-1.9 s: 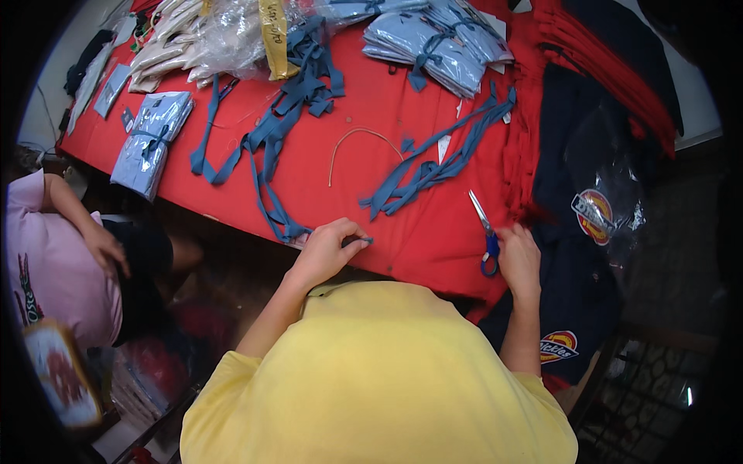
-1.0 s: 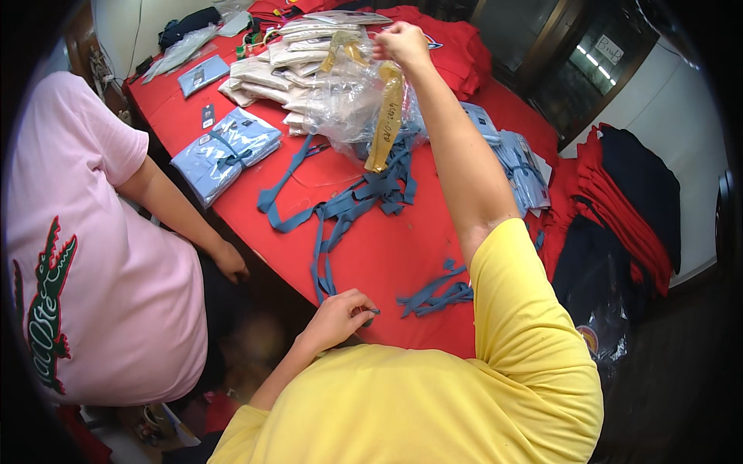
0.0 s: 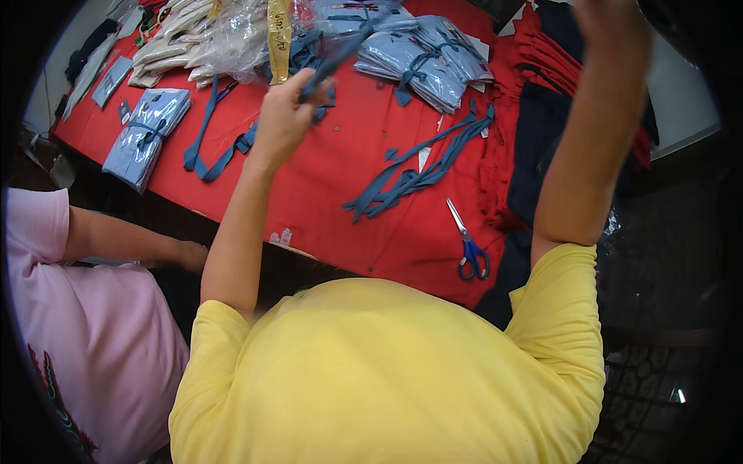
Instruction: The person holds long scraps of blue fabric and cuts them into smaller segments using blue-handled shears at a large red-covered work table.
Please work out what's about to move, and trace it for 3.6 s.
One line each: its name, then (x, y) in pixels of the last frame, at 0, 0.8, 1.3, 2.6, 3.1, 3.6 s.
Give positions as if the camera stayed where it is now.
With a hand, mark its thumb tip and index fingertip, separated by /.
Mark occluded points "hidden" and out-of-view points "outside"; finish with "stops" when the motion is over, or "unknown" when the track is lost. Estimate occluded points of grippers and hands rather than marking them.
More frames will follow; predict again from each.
long tangled blue fabric strip: (316, 79) (259, 81) (327, 146) (271, 103) (271, 111) (269, 120)
left hand: (325, 85)/(331, 80) (166, 66)/(196, 42) (307, 130)/(303, 112) (172, 80)/(180, 77) (146, 67)/(154, 59) (127, 27)/(164, 3)
right hand: outside (452, 45)/(451, 44) (477, 27)/(470, 26) (381, 85)/(392, 95) (433, 24)/(427, 21) (272, 31)/(258, 6)

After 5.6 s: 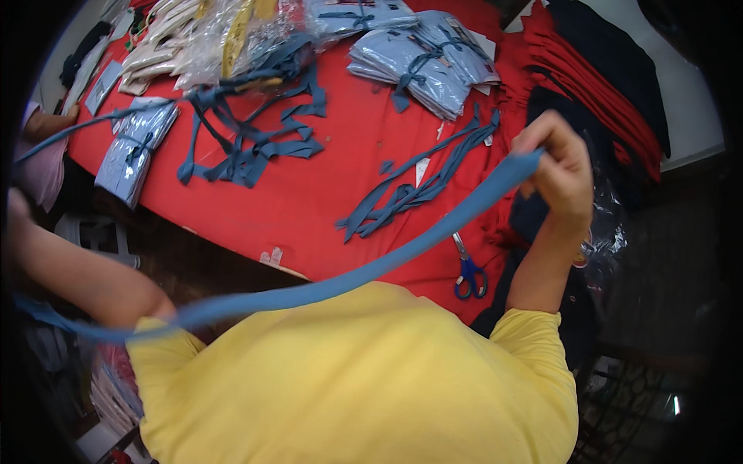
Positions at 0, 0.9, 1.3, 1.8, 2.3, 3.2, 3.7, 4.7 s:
blue-handled scissors: (467, 266) (467, 266) (467, 266) (467, 266) (465, 262) (351, 254) (472, 256) (465, 257)
right hand: (526, 154)/(514, 139) (480, 100)/(481, 101) (487, 100)/(486, 100) (496, 118)/(492, 117) (467, 286)/(477, 265) (352, 273)/(346, 250) (474, 271)/(481, 256) unknown

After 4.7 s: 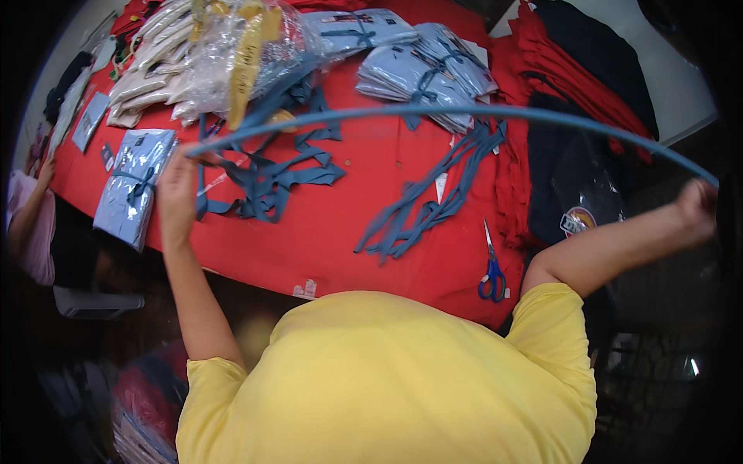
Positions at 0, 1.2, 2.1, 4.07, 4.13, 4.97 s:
blue-handled scissors: (492, 266) (492, 266) (494, 264) (495, 242) stops
long tangled blue fabric strip: (269, 162) (281, 205) (279, 219) (280, 211) (281, 215) (329, 150)
left hand: (193, 163)/(207, 154) (342, 273)/(333, 268) (341, 256)/(333, 251) (346, 228)/(347, 204) (356, 233)/(358, 205) (283, 180)/(294, 146)

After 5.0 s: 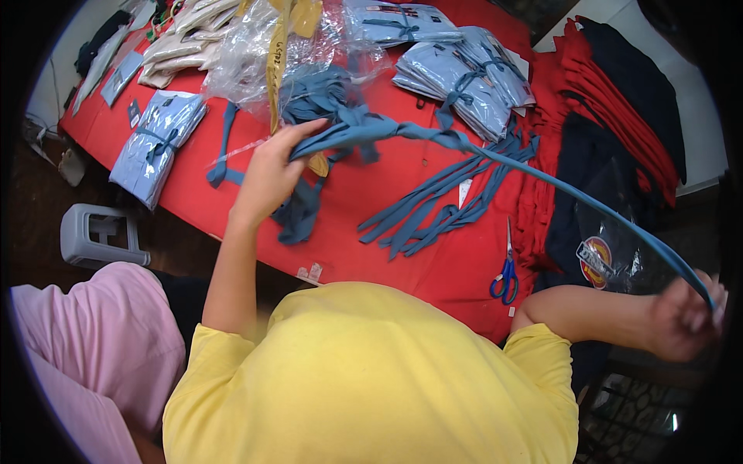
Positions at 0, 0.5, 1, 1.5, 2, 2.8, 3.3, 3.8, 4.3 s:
long tangled blue fabric strip: (354, 133) (198, 113) (213, 131) (232, 127) (238, 98) (311, 112) (323, 134) (287, 158) (309, 151)
left hand: (306, 159)/(322, 127) (83, 126)/(101, 102) (161, 85)/(193, 65) (138, 101)/(155, 86) (167, 83)/(192, 67) (254, 82)/(276, 75) (331, 123)/(320, 88) (188, 94)/(201, 63) (250, 84)/(257, 36)

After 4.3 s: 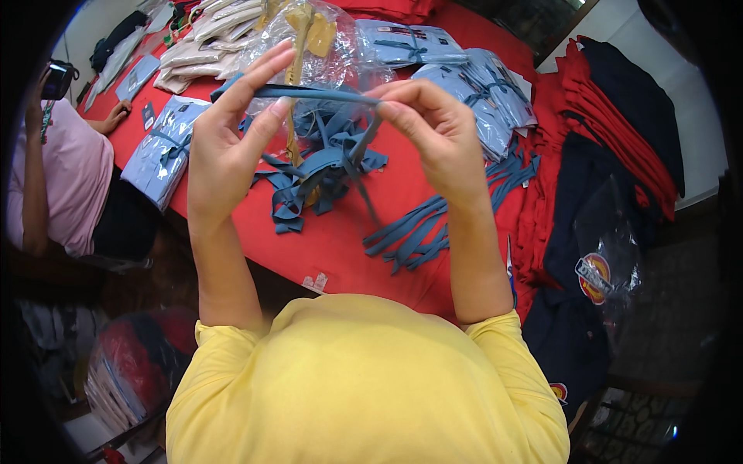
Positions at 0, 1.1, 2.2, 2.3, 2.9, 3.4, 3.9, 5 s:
blue-handled scissors: (510, 274) (510, 274) (510, 274) (510, 274) (510, 274) (508, 277) (466, 294) (482, 265)
long tangled blue fabric strip: (325, 162) (325, 173) (304, 222) (310, 219) (302, 213) (302, 220) (298, 218) (296, 220)
left hand: (274, 97)/(282, 53) (290, 145)/(273, 102) (275, 341)/(286, 326) (313, 262)/(310, 254) (360, 250)/(351, 244) (353, 255)/(346, 246) (356, 244)/(351, 243) (352, 234)/(354, 232)
right hand: (383, 107)/(376, 108) (403, 112)/(396, 108) (547, 158)/(547, 157) (533, 154)/(532, 155) (530, 145)/(532, 142) (501, 308)/(512, 294) (467, 310)/(466, 284) (482, 276)/(488, 254)

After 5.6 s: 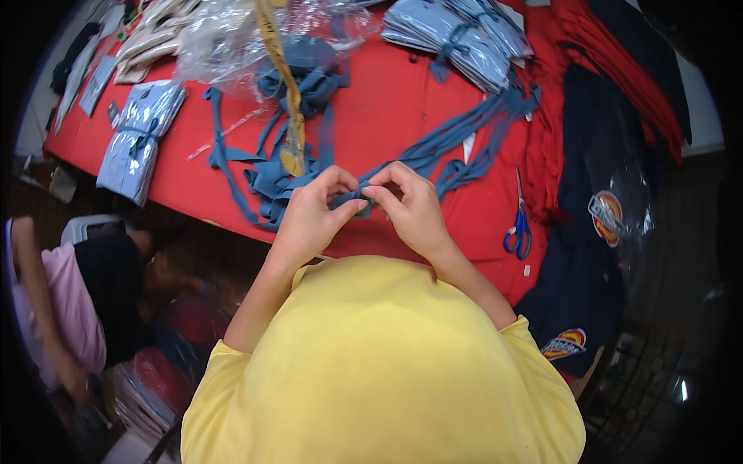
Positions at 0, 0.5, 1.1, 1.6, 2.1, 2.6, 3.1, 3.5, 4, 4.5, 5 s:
long tangled blue fabric strip: (279, 183) (335, 198) (294, 183) (260, 172) (223, 137) (186, 132) (220, 132) (217, 144) (216, 137) (216, 139) (215, 144)
left hand: (359, 203)/(352, 190) (336, 185)/(330, 181) (208, 128)/(209, 121) (345, 159)/(342, 141) (215, 124)/(207, 106) (180, 71)/(176, 59) (390, 238)/(393, 212) (350, 246)/(352, 245) (364, 210)/(360, 185) (338, 222)/(338, 203) (337, 216)/(336, 204)
right hand: (370, 192)/(374, 185) (365, 183)/(362, 167) (351, 190)/(349, 187) (601, 100)/(602, 76) unknown

